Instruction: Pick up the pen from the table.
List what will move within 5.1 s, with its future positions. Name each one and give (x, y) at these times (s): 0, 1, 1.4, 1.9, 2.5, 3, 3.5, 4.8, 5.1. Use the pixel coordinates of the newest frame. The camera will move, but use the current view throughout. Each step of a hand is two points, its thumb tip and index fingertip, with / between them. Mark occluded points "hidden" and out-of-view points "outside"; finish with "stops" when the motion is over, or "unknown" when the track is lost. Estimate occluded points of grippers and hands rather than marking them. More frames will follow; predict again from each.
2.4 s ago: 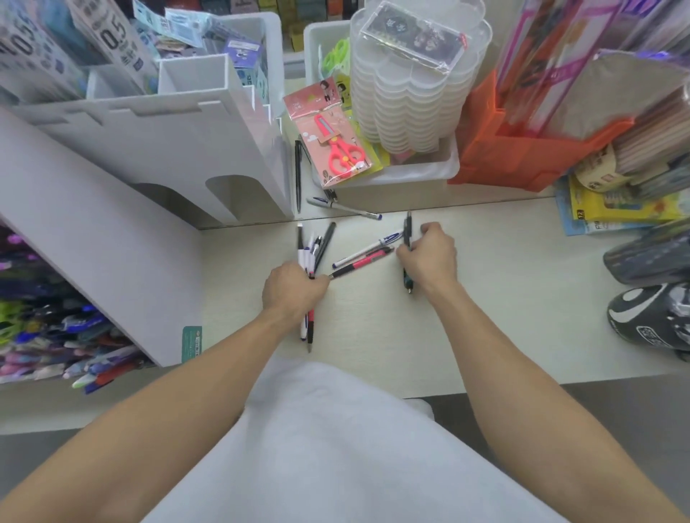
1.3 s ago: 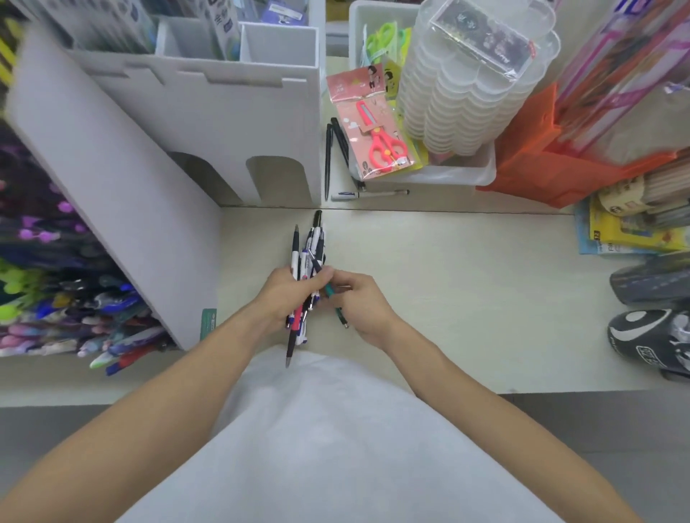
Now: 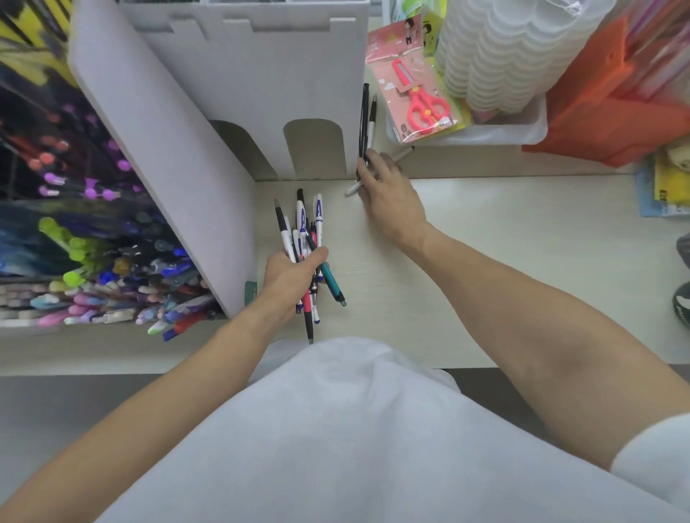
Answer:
bunch of assorted pens: (303, 257) (306, 254) (322, 281) (321, 308) (303, 281) (313, 292) (325, 292) (316, 295) (303, 294)
slim black pens: (364, 124) (369, 208) (353, 185) (353, 185) (362, 224) (358, 264) (357, 286) (341, 314) (374, 271)
left hand: (325, 248)/(315, 258) (325, 253)/(317, 255) (352, 294)/(347, 287) (351, 322)/(349, 308) (329, 277)/(318, 273) (341, 283)/(343, 284) (354, 303)/(352, 284) (352, 306)/(353, 286) (341, 309)/(329, 286)
right hand: (370, 191)/(368, 169) (370, 224)/(399, 219) (307, 233)/(348, 177) (312, 240)/(318, 220) (359, 223)/(390, 217) (353, 256)/(354, 261) (352, 253)/(338, 271) (344, 279)/(345, 289) (381, 223)/(374, 232)

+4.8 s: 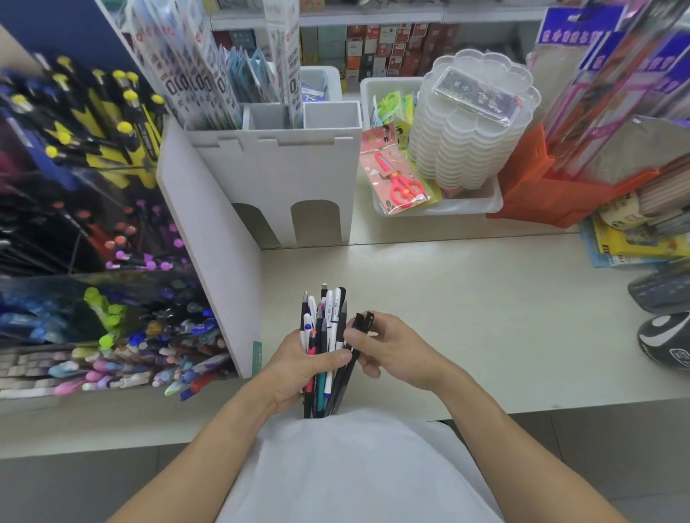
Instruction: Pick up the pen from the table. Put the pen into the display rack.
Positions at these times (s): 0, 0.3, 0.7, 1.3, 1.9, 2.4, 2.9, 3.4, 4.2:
bunch of assorted pens: (322, 348) (312, 346) (303, 351) (268, 382) (33, 407) outside outside outside outside
slim black pens: (351, 358) (376, 320) (361, 317) (350, 334) (111, 307) outside outside outside hidden
left hand: (356, 356)/(354, 338) (348, 358)/(334, 338) (338, 364)/(334, 346) (303, 386)/(297, 369) (56, 405)/(110, 360) outside outside outside outside/(22, 428)
right hand: (348, 331)/(348, 340) (377, 280)/(371, 288) (333, 282)/(336, 292) (366, 277)/(361, 256) (147, 222)/(151, 245) outside outside outside outside

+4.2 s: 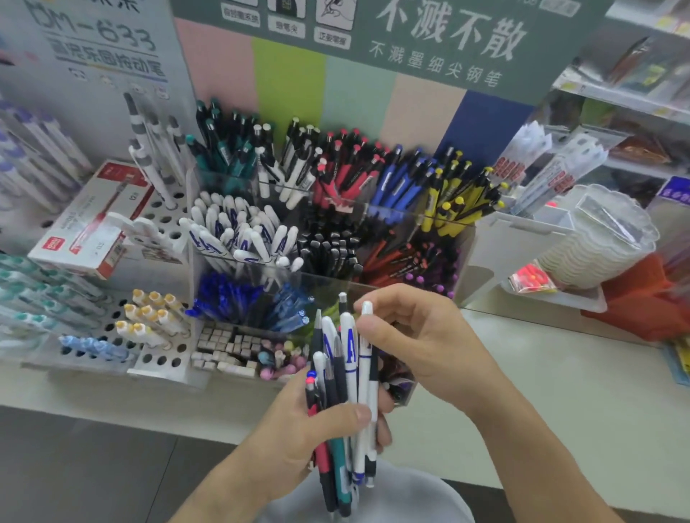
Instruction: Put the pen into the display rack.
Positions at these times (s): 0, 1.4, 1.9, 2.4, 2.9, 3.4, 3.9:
bunch of assorted pens: (341, 404) (351, 446) (344, 427) (349, 420) (342, 417) (342, 419) (346, 423)
white pens with blue clips: hidden (380, 435) (385, 423) (384, 430) (391, 405) (420, 414) (428, 381)
left hand: (376, 413)/(385, 395) (381, 431)/(398, 421) (378, 400)/(389, 393) (397, 409)/(386, 381) (377, 409)/(377, 376) (389, 410)/(376, 386) (379, 414)/(373, 404)
right hand: (358, 317)/(358, 311) (369, 379)/(362, 363) (378, 370)/(381, 358) (376, 382)/(388, 368) (398, 362)/(379, 376) (383, 360)/(374, 369) (406, 340)/(413, 371)

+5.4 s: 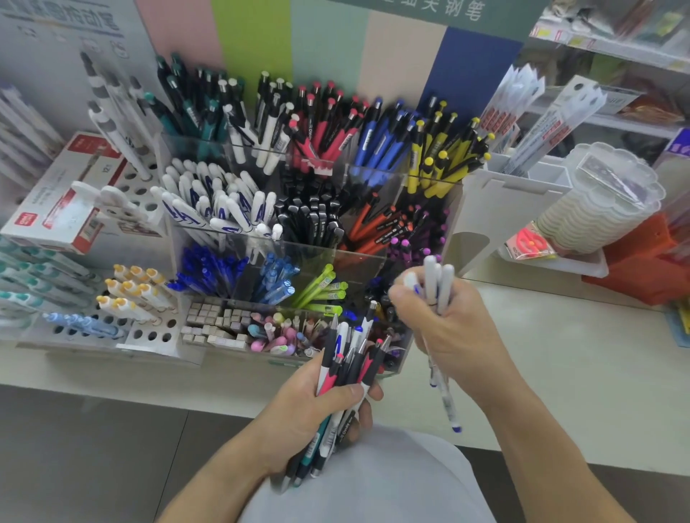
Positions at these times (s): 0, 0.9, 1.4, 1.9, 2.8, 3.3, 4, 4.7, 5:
bunch of assorted pens: (337, 397) (335, 392) (326, 393) (326, 400) (274, 343) (309, 384) (291, 394) (236, 369) (176, 315)
white pens with blue clips: (437, 324) (415, 358) (409, 344) (388, 320) (373, 369) (377, 373) (363, 332) (333, 274) (261, 128)
left hand: (367, 386)/(372, 372) (376, 389)/(361, 366) (361, 388)/(357, 389) (361, 401)/(364, 398) (321, 323)/(318, 325) (362, 376)/(364, 377) (333, 364)/(347, 387) (286, 337)/(292, 330) (222, 283)/(220, 281)
right hand: (391, 289)/(407, 314) (394, 311)/(393, 352) (367, 317)/(374, 330) (356, 337)/(364, 337) (345, 389)/(368, 384) (335, 342)/(353, 365) (374, 270)/(356, 296) (328, 237)/(340, 270) (274, 104)/(288, 132)

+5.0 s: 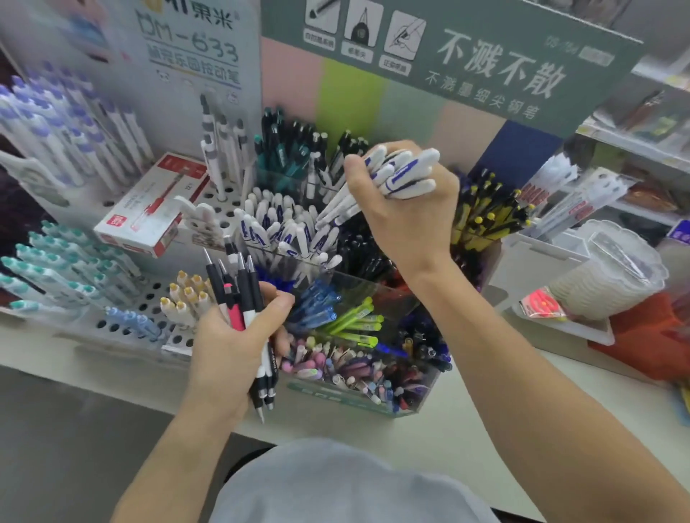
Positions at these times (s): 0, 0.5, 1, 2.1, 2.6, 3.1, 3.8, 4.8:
bunch of assorted pens: (244, 324) (261, 243) (261, 241) (234, 260) (283, 352) (322, 354) (328, 360) (359, 407)
white pens with blue clips: (383, 183) (336, 194) (331, 209) (289, 237) (289, 237) hidden hidden hidden
black-and-white click pens: hidden hidden hidden hidden hidden hidden (348, 352) (400, 385)
left hand: (288, 301)/(284, 298) (300, 237)/(285, 237) (309, 235)/(281, 237) (274, 258)/(265, 259) (315, 312)/(323, 313) (328, 322)/(338, 309) (326, 333)/(343, 336) (399, 403)/(392, 421)
right hand: (364, 159)/(371, 182) (306, 206)/(332, 180) (336, 209)/(345, 160) (320, 245)/(295, 203) (333, 263)/(332, 231) (344, 393)/(358, 373) (358, 389)/(370, 378) (385, 358)/(391, 353)

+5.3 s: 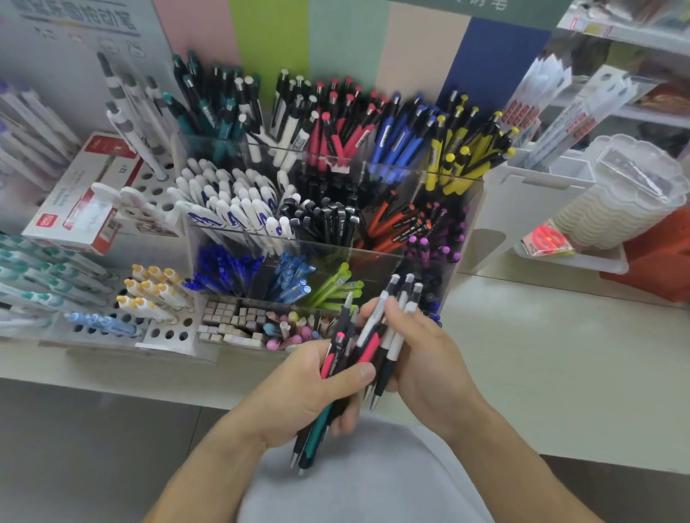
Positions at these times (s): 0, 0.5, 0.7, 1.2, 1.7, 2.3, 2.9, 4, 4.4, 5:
bunch of assorted pens: (330, 386) (327, 412) (326, 414) (319, 427) (261, 341) (320, 375) (246, 259) (190, 69) (150, 94) (260, 278)
black-and-white click pens: (392, 329) (388, 312) (391, 309) (455, 290) (413, 347) (398, 300) (400, 150) (273, 72) (257, 93) (257, 93)
left hand: (373, 367)/(372, 387) (366, 402)/(378, 390) (364, 409)/(389, 389) (361, 404)/(376, 402) (296, 310)/(303, 325) (370, 346)/(352, 369) (285, 219)/(302, 237) (257, 101)/(236, 79) (214, 108)/(202, 98) (265, 226)/(293, 225)
right hand: (385, 299)/(357, 319) (350, 339)/(361, 345) (352, 334)/(360, 340) (414, 272)/(407, 289) (377, 371)/(392, 386) (380, 261)/(368, 299) (363, 141)/(362, 151) (278, 117)/(277, 26) (269, 97)/(270, 24) (280, 114)/(282, 78)

